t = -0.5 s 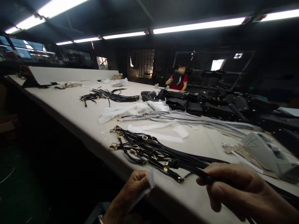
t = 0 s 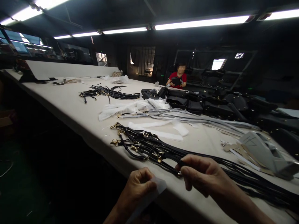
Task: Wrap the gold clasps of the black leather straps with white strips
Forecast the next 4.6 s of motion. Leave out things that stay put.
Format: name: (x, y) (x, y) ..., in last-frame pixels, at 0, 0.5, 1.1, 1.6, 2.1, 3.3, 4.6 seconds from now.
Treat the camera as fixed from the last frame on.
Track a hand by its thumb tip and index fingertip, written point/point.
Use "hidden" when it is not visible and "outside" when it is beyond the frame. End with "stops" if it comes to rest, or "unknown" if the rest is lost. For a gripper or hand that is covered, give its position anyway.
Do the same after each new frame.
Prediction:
black leather strap with gold clasps: (177, 161) (178, 170) (173, 177) (171, 178) (172, 177) (176, 181) (178, 185)
white wrapping strip: (150, 195) (145, 196) (146, 192) (142, 196) (143, 199) (161, 181) (167, 186)
left hand: (159, 182)/(152, 186) (154, 183)/(154, 191) (151, 183)/(155, 191) (151, 180)/(153, 186) (155, 188)/(153, 186) (164, 186)/(162, 174) (165, 179)/(164, 185)
right hand: (177, 166)/(177, 172) (184, 179)/(180, 187) (180, 194)/(176, 194) (176, 192)/(175, 195) (181, 181)/(181, 186) (183, 185)/(183, 189) (182, 192)/(181, 196)

